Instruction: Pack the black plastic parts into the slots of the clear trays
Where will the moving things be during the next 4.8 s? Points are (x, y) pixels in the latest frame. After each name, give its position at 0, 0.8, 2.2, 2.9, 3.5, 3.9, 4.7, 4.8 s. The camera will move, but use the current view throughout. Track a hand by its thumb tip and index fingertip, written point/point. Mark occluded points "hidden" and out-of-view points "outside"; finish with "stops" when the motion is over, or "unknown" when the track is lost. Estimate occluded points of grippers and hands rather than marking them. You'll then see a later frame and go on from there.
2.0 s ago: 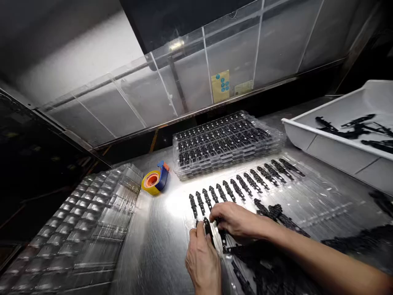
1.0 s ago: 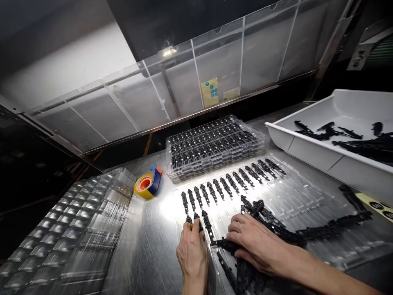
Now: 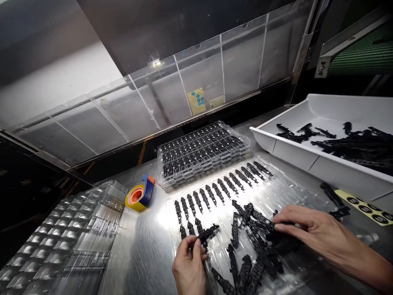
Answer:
black plastic part: (208, 234) (210, 224) stops
black plastic part: hidden (219, 236) (219, 228) (212, 220) (211, 216) (210, 214) (214, 215) (215, 215)
black plastic part: hidden hidden hidden (273, 227) (282, 188) (268, 192) (271, 194) (271, 194)
left hand: (199, 236)/(197, 239) (217, 240)/(208, 238) (207, 228)/(206, 221) (211, 224)/(210, 219) (208, 220)/(206, 217) (208, 220)/(206, 213) (213, 220)/(211, 215) (213, 220)/(212, 217)
right hand: (276, 227)/(271, 224) (281, 222)/(281, 222) (285, 231)/(284, 232) (293, 230)/(286, 223) (300, 188)/(293, 186) (280, 196)/(275, 199) (299, 229)/(289, 217) (298, 229)/(288, 217)

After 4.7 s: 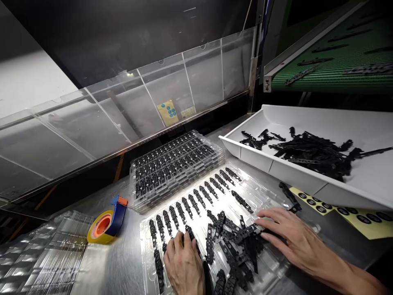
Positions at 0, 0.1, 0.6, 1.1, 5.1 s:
left hand: (189, 240)/(188, 234) (190, 241)/(189, 236) (236, 242)/(242, 230) (260, 235)/(248, 220) (225, 216)/(219, 217)
right hand: (265, 235)/(256, 224) (264, 235)/(255, 224) (267, 228)/(265, 235) (268, 226)/(268, 235) (254, 211)/(244, 205)

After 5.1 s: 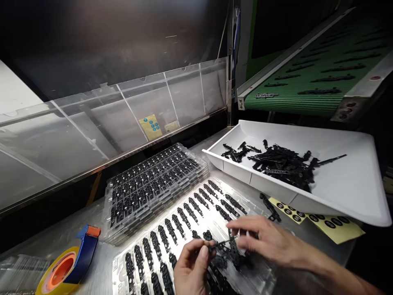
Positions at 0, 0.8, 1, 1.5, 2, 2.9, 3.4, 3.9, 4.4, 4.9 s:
black plastic part: (268, 204) (268, 204) (267, 197) (267, 204) (274, 223) (267, 226) (266, 231) stops
black plastic part: hidden hidden hidden hidden (278, 248) (252, 249) (258, 243) (266, 249) (262, 252) hidden
left hand: (209, 242)/(204, 242) (234, 258)/(241, 265) unknown
right hand: (238, 232)/(228, 224) (225, 228)/(226, 232) (265, 203)/(264, 207) (272, 208)/(273, 209) (284, 229)/(291, 236) (284, 236)/(281, 237) (279, 240)/(270, 242) (278, 233)/(266, 230) (280, 233)/(271, 229) (251, 260)/(252, 271)

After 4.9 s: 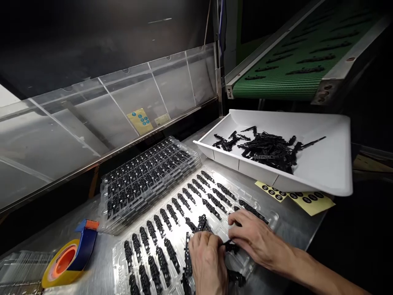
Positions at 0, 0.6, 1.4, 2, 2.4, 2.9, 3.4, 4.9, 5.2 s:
black plastic part: hidden hidden hidden (196, 226) (183, 237) (176, 227) (179, 232) (172, 244) (171, 246)
left hand: (217, 243)/(223, 246) (223, 254)/(228, 257) (222, 245)/(220, 231) (190, 235)/(190, 222) (178, 245)/(174, 235) (174, 233)/(172, 223) (176, 238)/(175, 228) (169, 251)/(167, 244) (169, 253)/(166, 246)
right hand: (234, 234)/(235, 243) (255, 243)/(245, 248) (230, 239)/(220, 233) (230, 237)/(224, 242) (209, 234)/(209, 235) (210, 226)/(212, 235) (209, 215)/(210, 219) (203, 220)/(203, 223) (201, 224)/(202, 226)

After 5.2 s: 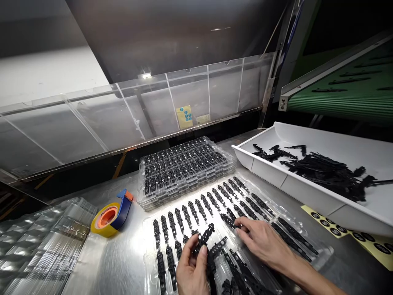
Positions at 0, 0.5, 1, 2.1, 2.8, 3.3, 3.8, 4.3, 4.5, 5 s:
black plastic part: (204, 238) (205, 240) (196, 237) (196, 243) (187, 233) (204, 234) (208, 240) stops
black plastic part: hidden hidden hidden hidden (221, 223) (234, 221) (219, 236) hidden hidden hidden
left hand: (205, 243)/(196, 236) (206, 243)/(198, 238) (199, 241)/(190, 235) (196, 248)/(189, 241) (190, 240)/(185, 237) (206, 251)/(208, 251) (201, 244)/(205, 237) (201, 211)/(202, 205) stops
right hand: (237, 227)/(235, 231) (234, 220)/(227, 215) (229, 235)/(224, 237) (234, 235)/(222, 238) (234, 224)/(226, 226) (236, 229)/(225, 220) (210, 223)/(210, 225) (220, 239)/(218, 237) (220, 242)/(218, 241) (216, 202)/(212, 199)

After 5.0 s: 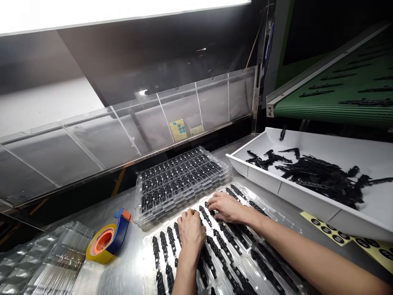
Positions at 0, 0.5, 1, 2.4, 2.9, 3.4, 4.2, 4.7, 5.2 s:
left hand: (199, 226)/(200, 219) (148, 289)/(147, 279) outside outside outside outside outside outside outside
right hand: (215, 216)/(211, 213) (226, 206)/(220, 203) (186, 243)/(178, 234) outside outside outside outside outside outside

